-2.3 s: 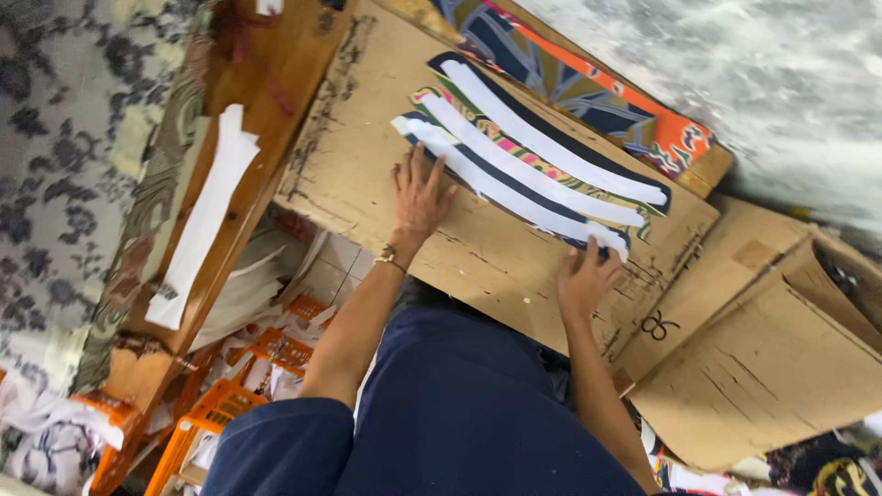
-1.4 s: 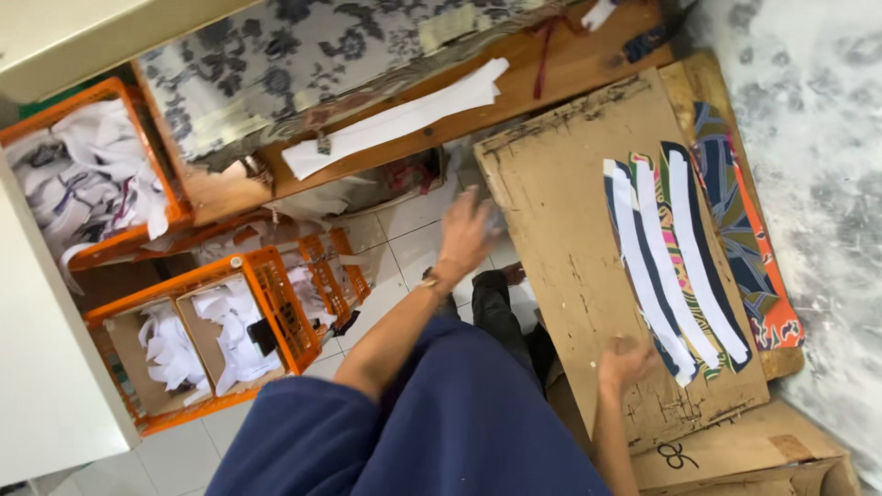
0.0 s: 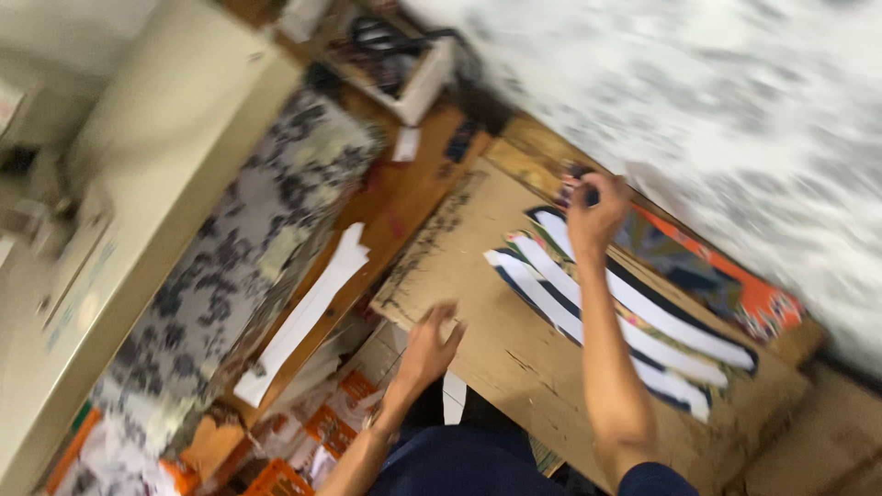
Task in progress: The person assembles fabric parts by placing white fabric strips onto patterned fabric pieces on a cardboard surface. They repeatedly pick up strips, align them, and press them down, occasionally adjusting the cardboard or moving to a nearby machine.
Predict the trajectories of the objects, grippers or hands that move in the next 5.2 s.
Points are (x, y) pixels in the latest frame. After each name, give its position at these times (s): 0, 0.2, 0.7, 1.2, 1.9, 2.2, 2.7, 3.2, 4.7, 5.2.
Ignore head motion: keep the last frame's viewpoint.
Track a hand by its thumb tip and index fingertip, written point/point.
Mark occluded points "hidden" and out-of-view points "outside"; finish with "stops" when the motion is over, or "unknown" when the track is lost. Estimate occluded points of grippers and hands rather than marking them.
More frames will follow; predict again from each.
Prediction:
blue and olive patterned fabric piece: (668, 259) (710, 279) outside (570, 436) (548, 376) (561, 372) (573, 363) (582, 374) (572, 358) (572, 358)
stack of white strips: (306, 311) (306, 311) (306, 311) (306, 311) (306, 311) (306, 311) (306, 311) (306, 311) (308, 390) (293, 383)
left hand: (461, 325)/(453, 305) (620, 287)/(614, 245) outside (639, 399)/(633, 380) (490, 321)/(484, 319) (494, 307)/(491, 297) (498, 297)/(491, 291) (501, 301)/(490, 299) (372, 304)/(367, 299) (359, 341)/(353, 321)
right hand: (580, 188)/(583, 184) (633, 264)/(641, 258) outside outside (648, 453)/(649, 451) (661, 452)/(660, 459) (686, 448)/(683, 455) (699, 455)/(705, 463) (519, 422)/(520, 422) (468, 389)/(472, 385)

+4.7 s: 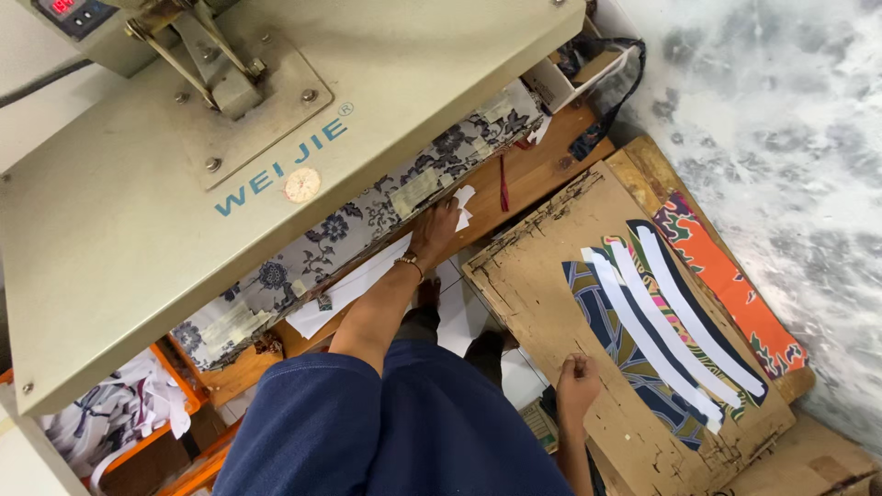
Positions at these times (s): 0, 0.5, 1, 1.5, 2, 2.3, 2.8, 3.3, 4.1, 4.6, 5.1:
narrow curved white strip: hidden (377, 252) (388, 318) (515, 346) (591, 395) (624, 377) (610, 361) (606, 353) (604, 357) (611, 359) (628, 351)
stack of white strips: (365, 276) (431, 248) stops
left hand: (459, 212)/(452, 206) (446, 240)/(446, 219) (391, 358)/(382, 348) (404, 396)/(394, 379) (540, 308)/(540, 292) (579, 292)/(574, 284) (561, 269)/(555, 267) (566, 265)/(561, 265) (557, 265)/(553, 264) (569, 267)/(561, 261) (591, 329)/(586, 312)
right hand: (570, 358)/(568, 359) (539, 315)/(542, 313) (442, 303)/(441, 297) (613, 334)/(611, 333) (658, 472)/(654, 470) (685, 447)/(679, 449) (660, 420)/(656, 426) (660, 423)/(657, 428) (661, 429)/(660, 432) (669, 443)/(669, 452) (678, 451)/(682, 453)

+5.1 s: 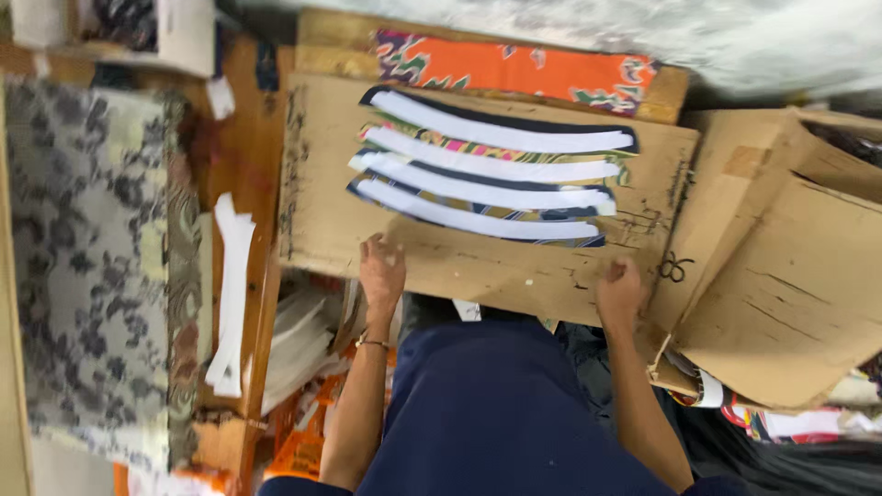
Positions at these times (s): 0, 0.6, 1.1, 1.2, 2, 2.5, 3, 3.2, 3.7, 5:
orange patterned fabric piece: (515, 70) (514, 79) (496, 73) (465, 61) (497, 56) (507, 53) (476, 49) stops
stack of white strips: (232, 295) (232, 295) (232, 295) (232, 295) (232, 295) (232, 295) (232, 295) (232, 295) (293, 320) (312, 356)
left hand: (400, 249)/(383, 238) (373, 282)/(355, 270) (317, 234)/(304, 223) (325, 208)/(310, 195) (388, 126)/(400, 108) (375, 32)/(373, 19) (331, 215)/(307, 210) (290, 342)/(271, 351) (271, 417)/(262, 424) (286, 441)/(273, 443)
right hand: (604, 268)/(612, 265) (429, 68)/(427, 41) (419, 68)/(422, 51) (397, 53)/(398, 40) (610, 5)/outside (628, 87)/(645, 79) (538, 153)/(551, 133) (423, 242)/(417, 223) (288, 367)/(273, 357) (285, 437)/(274, 413)

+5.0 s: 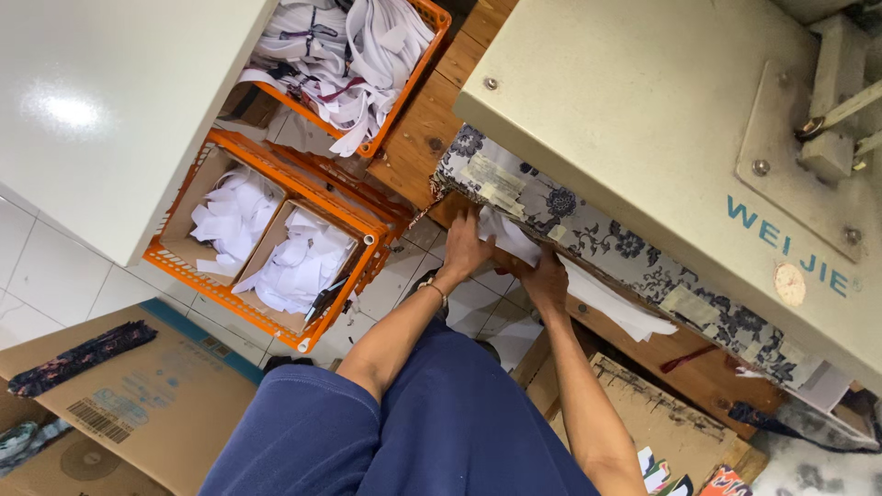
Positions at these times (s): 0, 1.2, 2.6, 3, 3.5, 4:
orange patterned fabric piece: (722, 484) (722, 484) (722, 484) (722, 484) (722, 484) outside
stack of white strips: (576, 280) (613, 322) (553, 218) (588, 209) (625, 226) (648, 214)
left hand: (492, 238)/(477, 207) (557, 283)/(547, 245) (516, 230)/(526, 195) (541, 227)/(544, 182) (563, 222)/(578, 198) (589, 316)/(602, 293)
right hand: (515, 257)/(535, 241) (557, 287)/(592, 261) (616, 242)/(616, 234) (630, 252)/(636, 247) (654, 373)/(664, 370) (752, 361)/(764, 365)

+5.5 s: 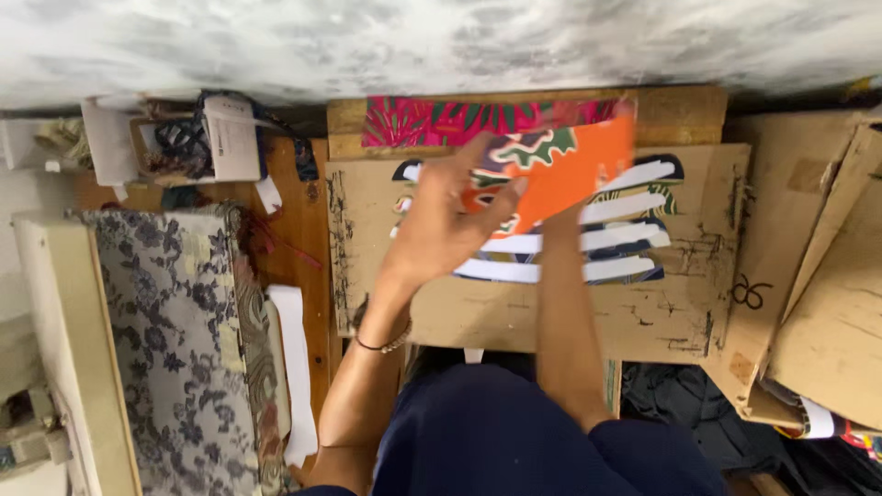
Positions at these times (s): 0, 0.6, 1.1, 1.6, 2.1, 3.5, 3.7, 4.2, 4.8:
orange patterned fabric piece: (558, 172) (458, 317) (449, 319) (464, 307) (464, 302) (469, 269) (475, 266) (477, 235) (477, 235)
left hand: (510, 187)/(489, 148) (341, 356)/(343, 342) (333, 329)/(332, 316) (354, 311)/(348, 304) (341, 306)/(342, 302) (336, 276)/(332, 279) (336, 275)/(333, 278) (320, 381)/(314, 382) outside
right hand: (570, 136)/(578, 112) (564, 286)/(536, 269) (527, 319)/(527, 311) (544, 300)/(550, 300) (548, 308)/(551, 293) (560, 269)/(567, 269) (555, 272)/(564, 270) (459, 318)/(467, 315) outside/(280, 489)

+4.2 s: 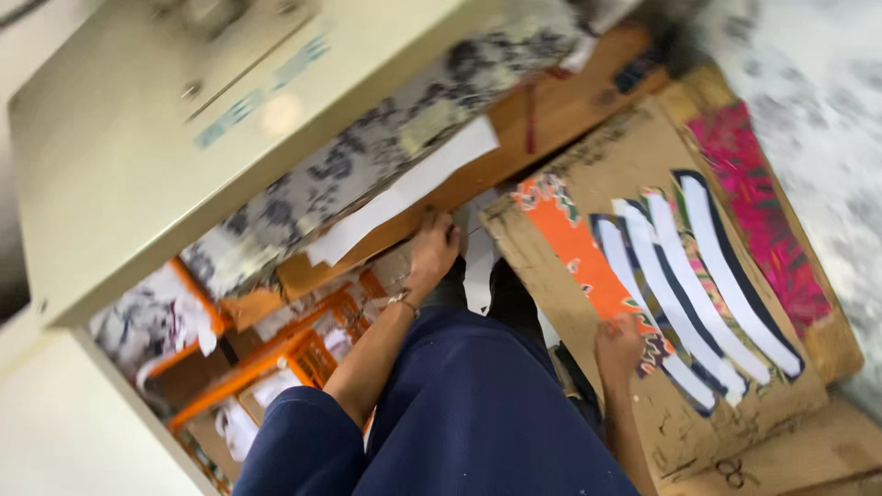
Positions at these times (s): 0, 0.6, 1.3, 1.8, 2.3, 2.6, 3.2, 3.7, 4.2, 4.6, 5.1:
wide white strip: hidden (347, 229) (327, 284) (612, 287) (653, 308) (652, 268) (648, 260) (649, 265) (643, 261) (659, 264) (691, 240)
left hand: (455, 229)/(446, 222) (289, 282)/(280, 282) (341, 291)/(319, 251) (500, 285)/(506, 259) (610, 223)/(607, 203) (600, 178)/(594, 175) (597, 171)/(590, 166) (592, 168)/(589, 164) (585, 168)/(584, 164) (592, 167)/(589, 159) (625, 214)/(625, 199)
right hand: (606, 315)/(614, 319) (306, 279)/(297, 251) (340, 281)/(351, 280) (699, 319)/(681, 316) (686, 386)/(681, 385) (689, 339)/(687, 346) (684, 342)/(681, 349) (688, 343)/(684, 348) (687, 345)/(684, 349) (709, 344)/(717, 354) (811, 128)/(821, 123)

